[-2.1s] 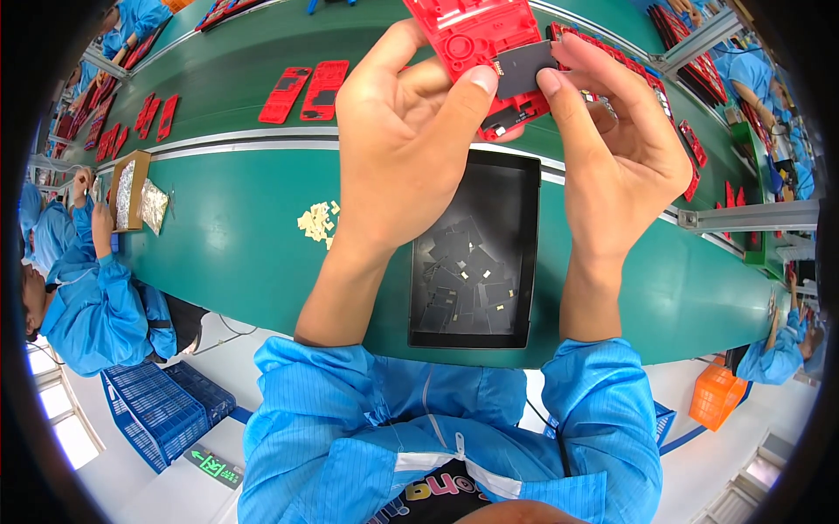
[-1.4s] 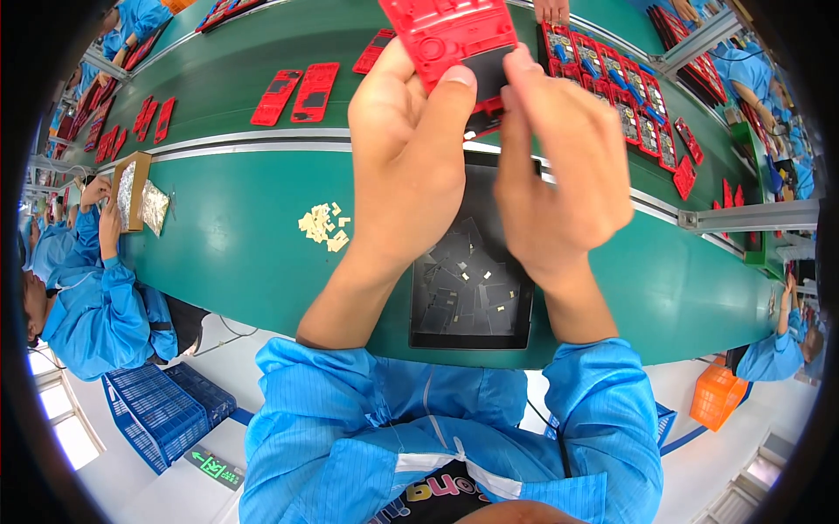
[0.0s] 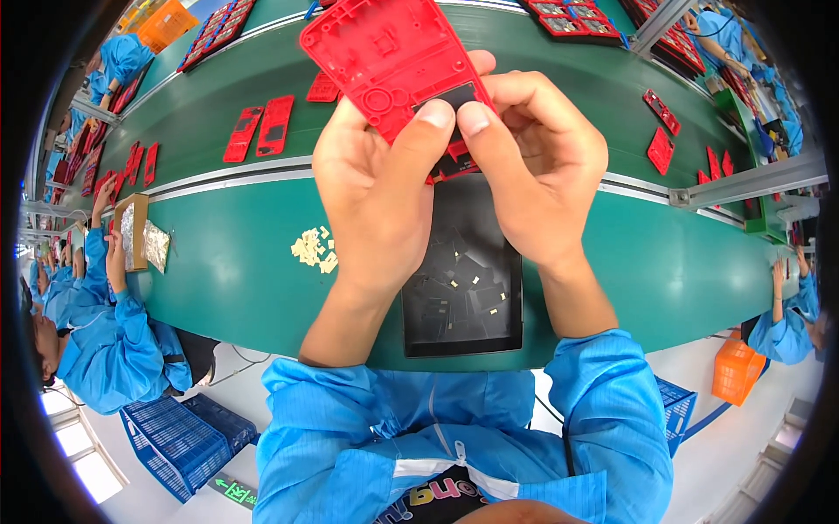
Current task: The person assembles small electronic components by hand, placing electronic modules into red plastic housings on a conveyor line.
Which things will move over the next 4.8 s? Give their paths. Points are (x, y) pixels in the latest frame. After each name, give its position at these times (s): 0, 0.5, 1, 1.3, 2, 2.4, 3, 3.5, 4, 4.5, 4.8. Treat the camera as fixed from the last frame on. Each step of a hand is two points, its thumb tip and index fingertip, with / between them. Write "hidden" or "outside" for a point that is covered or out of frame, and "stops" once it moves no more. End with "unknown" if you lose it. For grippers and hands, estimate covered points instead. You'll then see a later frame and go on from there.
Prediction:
red plastic housing: (400, 72) (421, 69) (296, 113) stops
red plastic housing: (661, 151) (661, 151) (661, 151) (649, 133) (607, 110) (435, 159) (367, 151) (339, 136) (368, 123) (417, 107) (379, 87)
flat black electronic module: (450, 103) (475, 109) (591, 123) hidden hidden hidden hidden hidden hidden hidden hidden
flat black electronic module: hidden hidden hidden hidden hidden hidden (451, 258) (498, 176) (527, 29) (578, 15) (491, 69)
left hand: (429, 103)/(443, 55) (441, 106)/(445, 55) (351, 280)/(462, 169) (211, 430)/(340, 296) (270, 470)/(512, 193) (416, 70)/(453, 64) (382, 64)/(399, 67) (350, 62)/(385, 57) (404, 68)/(410, 57) (427, 83)/(462, 86) (392, 65)/(410, 56)
right hand: (463, 112)/(465, 106) (489, 85)/(489, 96) (545, 98)/(551, 97) (626, 123)/(650, 121) (633, 126)/(618, 120) (497, 192)/(472, 128) (470, 265)/(456, 250) (503, 206)/(518, 184) (530, 51)/(551, 20) (600, 33)/(615, 11) (523, 69)/(525, 34)

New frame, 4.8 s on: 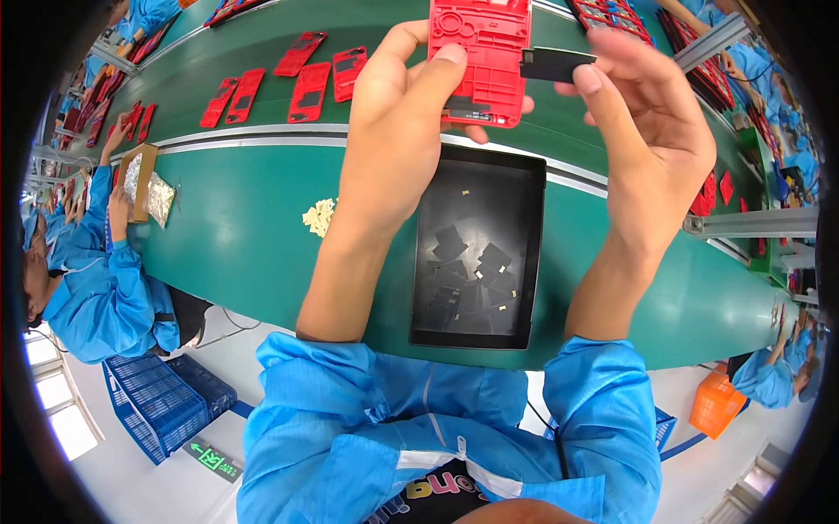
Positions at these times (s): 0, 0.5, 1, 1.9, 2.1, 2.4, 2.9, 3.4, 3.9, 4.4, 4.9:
red plastic housing: (480, 52) (491, 41) (500, 40) (491, 43) (494, 44) (497, 46) (437, 43) (408, 50) (430, 72) (449, 54) (367, 71)
flat black electronic module: (556, 65) (550, 59) (535, 69) (534, 67) (531, 66) (531, 69) (480, 71) (483, 71) (494, 95) (488, 62) (537, 107)
left hand: (455, 40)/(471, 36) (481, 63)/(472, 25) (500, 64)/(486, 35) (486, 62)/(483, 16) (487, 60)/(482, 18) (492, 61)/(487, 18) (492, 70)/(501, 48) (484, 56)/(506, 27) (499, 100)/(506, 60) (495, 65)/(499, 51) (449, 42)/(459, 27)
right hand: (588, 72)/(595, 39) (582, 77)/(589, 48) (565, 75)/(581, 45) (571, 75)/(590, 39) (564, 71)/(586, 38) (565, 74)/(588, 39) (519, 95)/(521, 64) (505, 101)/(548, 44) (511, 117)/(515, 113) (521, 79)/(517, 90) (563, 116)/(569, 116)

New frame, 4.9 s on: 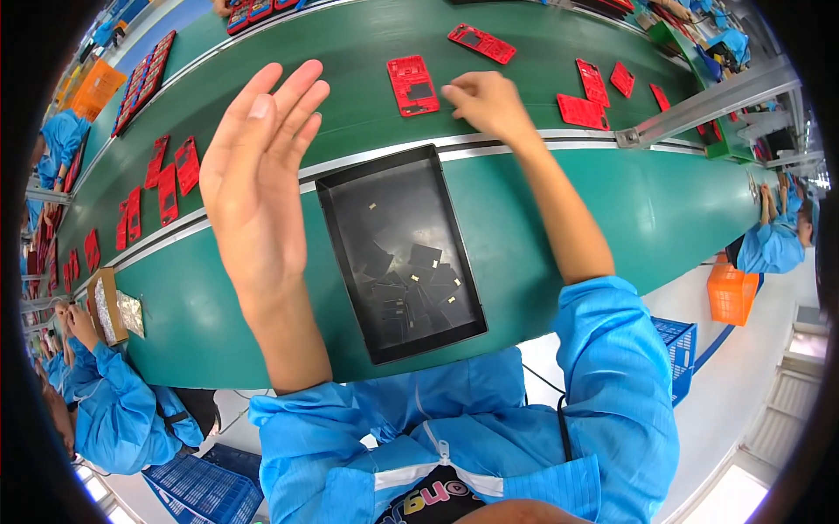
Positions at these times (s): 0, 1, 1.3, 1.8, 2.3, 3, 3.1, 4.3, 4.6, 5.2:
red plastic housing: (583, 111) (413, 115) (344, 102) (331, 92) (356, 77) (320, 62) (322, 63) (336, 60) (331, 62) (326, 64)
flat black electronic module: hidden hidden hidden (367, 226) (450, 23) (336, 61) (334, 65) (334, 70) (327, 68) (320, 73)
left hand: (254, 96)/(277, 67) (389, 112)/(410, 89) (328, 66)/(343, 63) (290, 94)/(323, 60) (345, 102)/(329, 74) (275, 82)/(272, 46) (283, 81)/(276, 42) (280, 96)/(266, 47) (274, 97)/(259, 47) (268, 97)/(251, 52)
right hand: (447, 90)/(456, 87) (443, 192)/(460, 35) (422, 198)/(413, 182) (383, 229)/(370, 218) (454, 24)/outside (358, 52)/(359, 26) (356, 51)/(357, 25) (357, 54)/(359, 16) (357, 63)/(350, 18) (354, 65)/(357, 18)

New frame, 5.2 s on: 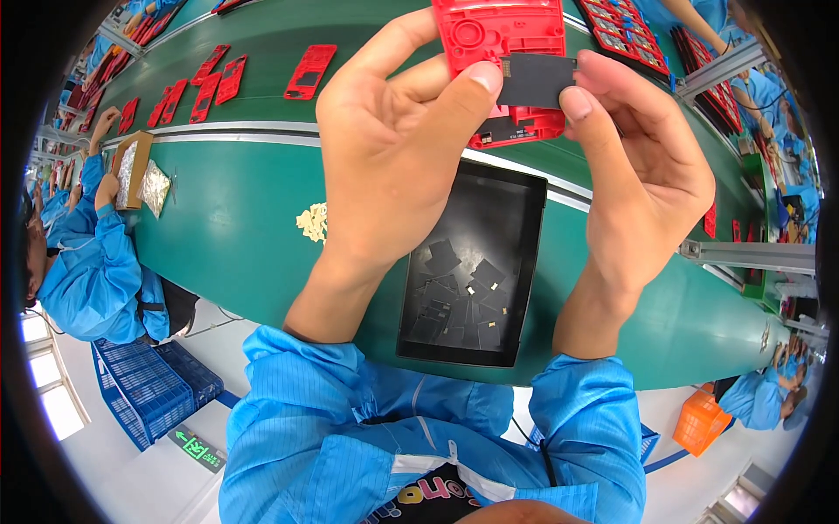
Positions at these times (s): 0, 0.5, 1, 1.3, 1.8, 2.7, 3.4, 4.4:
red plastic housing: (503, 59) (491, 59) (497, 56) (495, 57) (500, 57) (503, 62) (485, 57) (446, 78)
flat black electronic module: (536, 80) (525, 79) (531, 81) (527, 80) (535, 81) (538, 86) (515, 79) (521, 97)
left hand: (487, 72)/(473, 9) (463, 75)/(454, 11) (467, 77)/(459, 14) (474, 76)/(465, 8) (477, 77)/(463, 12) (483, 82)/(482, 13) (481, 80)/(476, 16) (490, 97)/(507, 61)
right hand: (576, 98)/(598, 57) (558, 100)/(570, 53) (568, 106)/(581, 64) (564, 106)/(579, 67) (563, 99)/(590, 54) (568, 105)/(591, 59) (532, 104)/(550, 54) (525, 126)/(516, 112)

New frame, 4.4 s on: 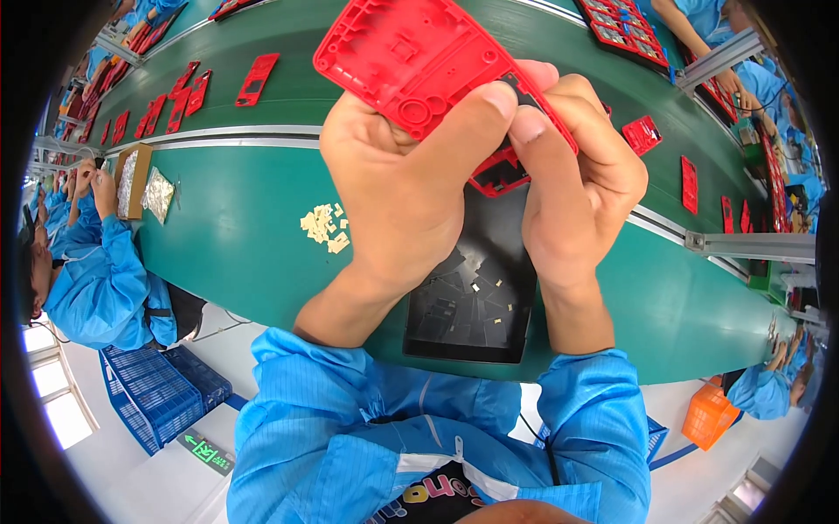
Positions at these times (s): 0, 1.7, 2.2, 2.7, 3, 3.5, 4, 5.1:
red plastic housing: (439, 79) (295, 91) stops
red plastic housing: hidden hidden (526, 95) (452, 54) (459, 49) (449, 44) (482, 30) (490, 46)
flat black electronic module: (515, 94) hidden hidden (271, 89) stops
flat black electronic module: hidden hidden hidden hidden (441, 237) (535, 146) (534, 62) (533, 80)
left hand: (482, 96)/(498, 59) (588, 348)/(544, 277) (496, 67)/(495, 81) (475, 23)/(467, 27) (492, 52)/(461, 31) (422, 23)/(447, 17) (467, 52)/(463, 19) (487, 81)/(500, 22)
right hand: (519, 123)/(509, 109) (545, 89)/(570, 69) (625, 116)/(615, 47) (471, 272)/(448, 249) (467, 265)/(448, 244) (559, 141)/(546, 118) (572, 75)/(588, 41) (571, 92)/(577, 56)

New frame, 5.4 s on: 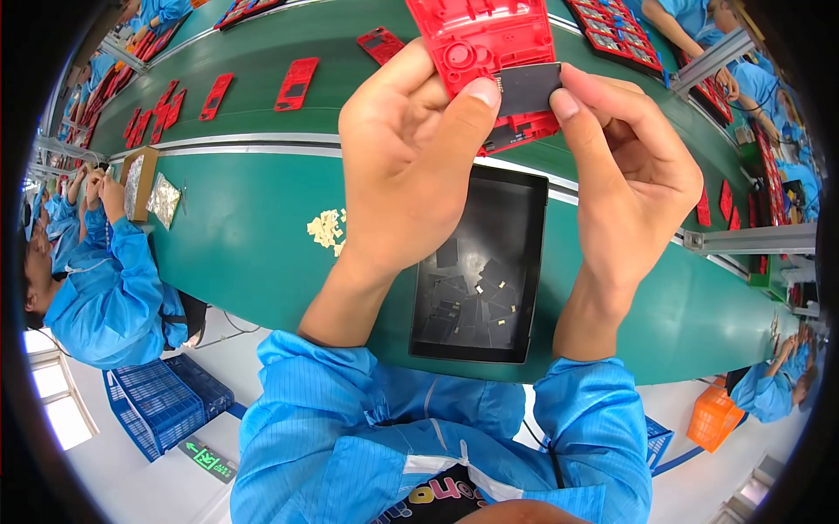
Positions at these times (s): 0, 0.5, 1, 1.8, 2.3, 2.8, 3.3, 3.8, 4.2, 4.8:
red plastic housing: (489, 59) (413, 73) (426, 65) (336, 87) stops
red plastic housing: (581, 124) (581, 124) (581, 124) (542, 100) (495, 115) (474, 104) (449, 91) (469, 47) (490, 64) (474, 70)
flat black electronic module: (528, 89) (507, 88) (497, 75) (329, 88) stops
flat black electronic module: hidden hidden hidden hidden hidden (450, 299) (516, 207) (544, 64) (569, 64) (580, 74)
left hand: (489, 82)/(499, 28) (494, 91)/(491, 47) (480, 75)/(462, 35) (447, 44)/(437, 20) (488, 50)/(502, 44) (437, 35)/(477, 27) (422, 35)/(457, 19) (451, 44)/(472, 11) (495, 79)/(493, 29) (477, 103)/(474, 47)
right hand: (567, 103)/(569, 71) (515, 119)/(532, 81) (511, 100)/(501, 86) (526, 126)/(571, 84) (541, 138)/(578, 68) (464, 297)/(458, 284) (525, 201)/(513, 166) (582, 75)/(583, 45) (600, 82)/(604, 50) (618, 93)/(621, 59)

